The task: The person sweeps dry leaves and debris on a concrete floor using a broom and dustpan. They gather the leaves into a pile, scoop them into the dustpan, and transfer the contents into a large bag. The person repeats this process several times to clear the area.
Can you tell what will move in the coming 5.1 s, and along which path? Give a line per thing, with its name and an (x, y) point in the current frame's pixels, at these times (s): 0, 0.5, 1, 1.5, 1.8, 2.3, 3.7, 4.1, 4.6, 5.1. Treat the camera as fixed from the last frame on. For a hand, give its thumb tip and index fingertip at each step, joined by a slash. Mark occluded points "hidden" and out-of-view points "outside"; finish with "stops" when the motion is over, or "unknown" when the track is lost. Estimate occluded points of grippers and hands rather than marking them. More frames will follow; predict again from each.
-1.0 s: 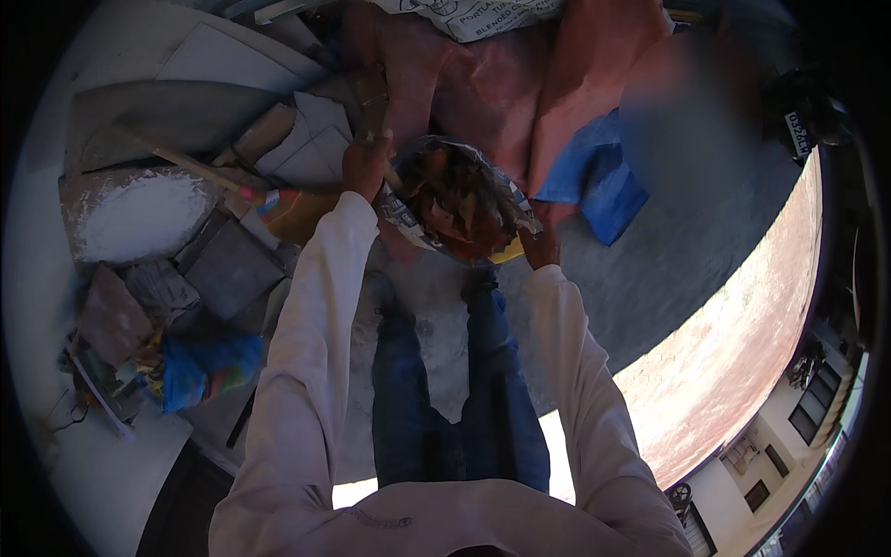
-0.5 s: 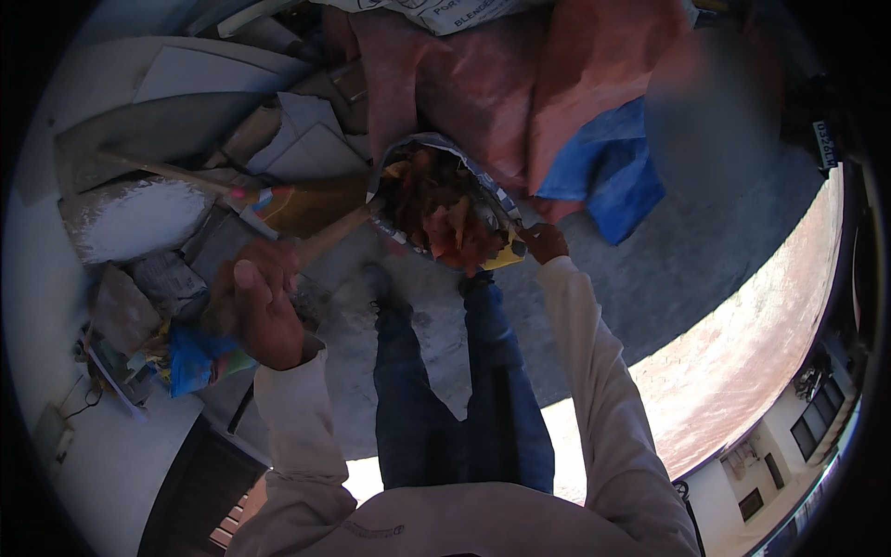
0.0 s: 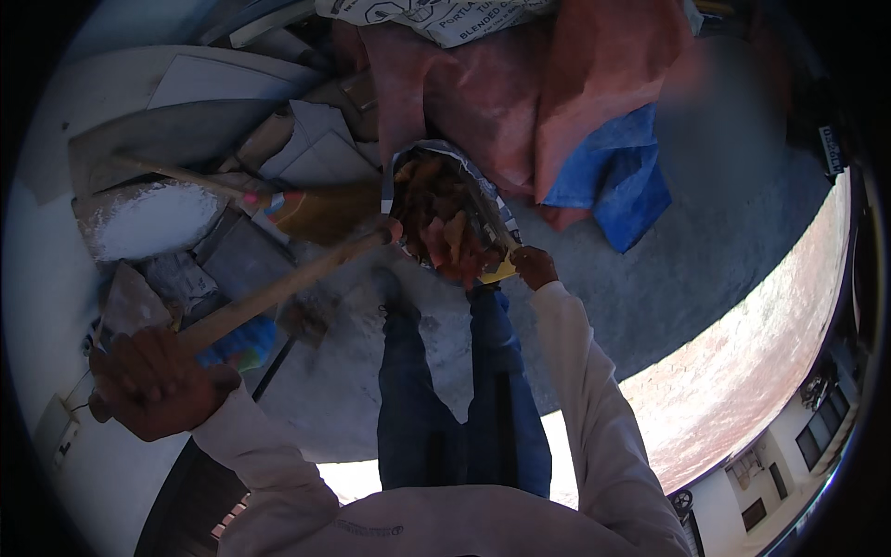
printed cement sack of dry leaves: (447, 213) (451, 212) (453, 213) (464, 211) (458, 214) (449, 215) (435, 229) (438, 221) (450, 222) (456, 222)
wooden stick with reddish tip: (265, 301) (320, 278) (276, 307) (316, 268) (230, 247) (294, 86) hidden hidden hidden hidden
left hand: (116, 349)/(142, 351) (123, 278)/(151, 311) (242, 260)/(251, 271) (381, 256)/(377, 249) (287, 250)/(267, 261) (382, 69)/(376, 57) (374, 264)/(371, 271) (391, 271)/(386, 280) (402, 277)/(398, 287) (440, 297)/(433, 302)
right hand: (516, 258)/(514, 257) (529, 244)/(539, 242) (516, 233)/(525, 234) (531, 241)/(531, 238) (524, 242)/(527, 239) (521, 244)/(524, 250) (499, 214)/(510, 218) (505, 226)/(516, 237) (529, 259)/(540, 268) (532, 314)/(549, 319)

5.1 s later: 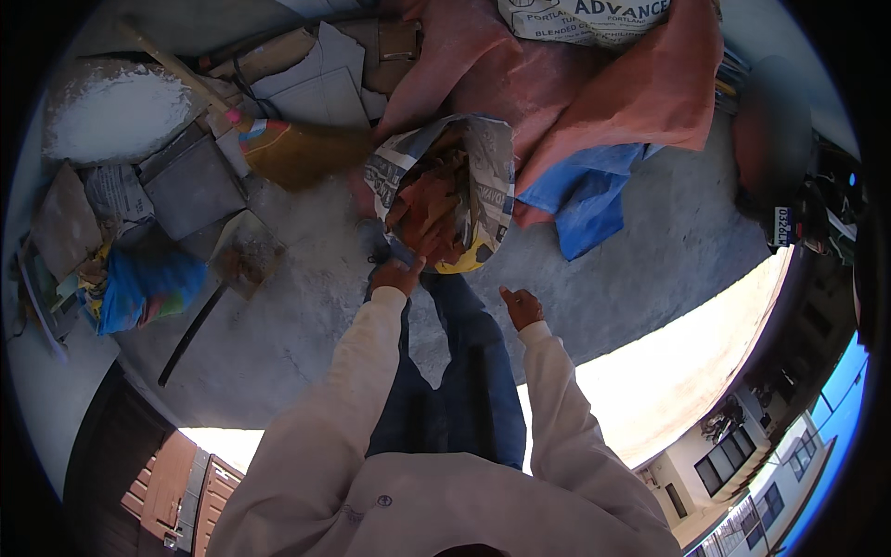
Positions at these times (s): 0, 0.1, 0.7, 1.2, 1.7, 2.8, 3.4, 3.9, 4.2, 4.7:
printed cement sack of dry leaves: (441, 194) (445, 195) (443, 202) (435, 193) (419, 195) (418, 195) (426, 189) (412, 184) (410, 177) (429, 198)
left hand: (408, 263)/(398, 267) (401, 252)/(393, 262) (399, 279)/(393, 291) (393, 266)/(384, 270) (369, 227)/(353, 227) (376, 231)/(375, 226) (393, 190)/(384, 158) (431, 173)/(428, 182) (423, 198)/(418, 191) (371, 261)/(366, 266)
right hand: (501, 295)/(511, 303) (483, 321)/(503, 326) (479, 418)/(485, 417) (525, 226)/(543, 222) (487, 200)/(508, 195) (470, 208)/(479, 214) (495, 162)/(498, 154) (476, 170)/(465, 178) (468, 173)/(460, 182) (479, 247)/(497, 242)

